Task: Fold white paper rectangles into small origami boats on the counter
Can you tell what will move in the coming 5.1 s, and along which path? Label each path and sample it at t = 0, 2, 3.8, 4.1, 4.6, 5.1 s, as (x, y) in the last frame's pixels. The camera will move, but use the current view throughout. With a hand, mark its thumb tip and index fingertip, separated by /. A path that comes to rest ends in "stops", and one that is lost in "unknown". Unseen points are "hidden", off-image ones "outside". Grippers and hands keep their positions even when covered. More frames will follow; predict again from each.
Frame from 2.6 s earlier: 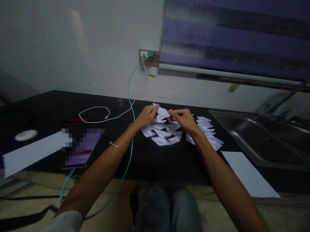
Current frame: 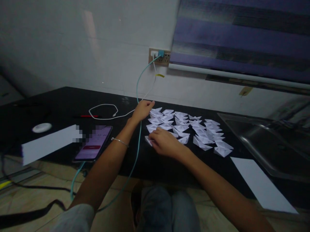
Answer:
white paper rectangle: (261, 184) (251, 172) (251, 182) (258, 167) (171, 106) (178, 122)
left hand: (155, 102)/(149, 110) (149, 108)/(147, 115) (151, 108)/(149, 115) (163, 108)/(161, 111) unknown
right hand: (153, 142)/(150, 142) (248, 180)/(247, 175) (262, 192)/(263, 196) (278, 183)/(280, 183) (191, 105)/(191, 110) (183, 113)/(184, 118)

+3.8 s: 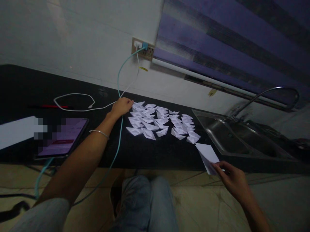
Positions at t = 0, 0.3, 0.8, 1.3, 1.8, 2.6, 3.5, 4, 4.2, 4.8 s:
white paper rectangle: (208, 159) (212, 146) (153, 97) (159, 113) (159, 110) (154, 114) (161, 103) (160, 103) (160, 103) (165, 106)
left hand: (134, 101)/(131, 108) (145, 102)/(143, 104) unknown
right hand: (214, 165)/(215, 168) (222, 155)/(223, 155) (170, 99)/(170, 104) (163, 107)/(164, 111) (169, 105)/(163, 108) (160, 109)/(159, 111) (166, 105)/(164, 109) (160, 108)/(161, 107) (156, 111)/(161, 103) (163, 107)/(165, 110)

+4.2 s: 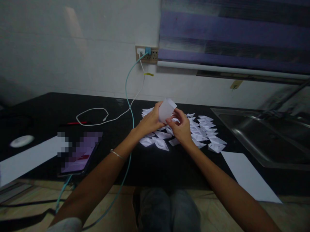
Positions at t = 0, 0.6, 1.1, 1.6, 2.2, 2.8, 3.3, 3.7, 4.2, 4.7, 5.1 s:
white paper rectangle: (167, 111) (174, 115) (171, 114) (170, 116) (170, 117) (171, 118) (170, 116) (174, 113) (175, 113) (170, 117) (169, 118)
left hand: (166, 124)/(165, 101) (175, 126)/(172, 110) (172, 119)/(171, 116) (173, 119)/(172, 120) (173, 120)/(172, 122) (174, 120)/(172, 122) (173, 118)/(172, 119) (169, 116)/(167, 120) (169, 116)/(166, 123) (167, 113)/(165, 124) (166, 110)/(164, 120)
right hand: (165, 118)/(171, 108) (174, 113)/(176, 116) (177, 111)/(173, 111) (175, 112)/(176, 117) (176, 111)/(176, 119) (177, 110)/(177, 119) (176, 112)/(174, 117) (179, 110)/(179, 117) (179, 110)/(178, 115) (174, 113)/(174, 118) (172, 114)/(172, 118)

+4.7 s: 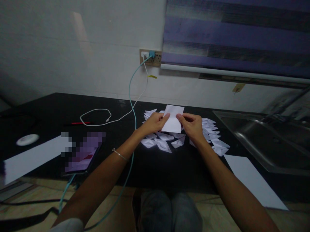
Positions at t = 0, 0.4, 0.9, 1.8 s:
left hand: (171, 115)/(167, 126) (170, 112)/(167, 122) (165, 107)/(163, 117) (164, 113)/(164, 110)
right hand: (177, 115)/(177, 120) (175, 116)/(175, 120) (174, 118)/(174, 122) (176, 117)/(175, 112)

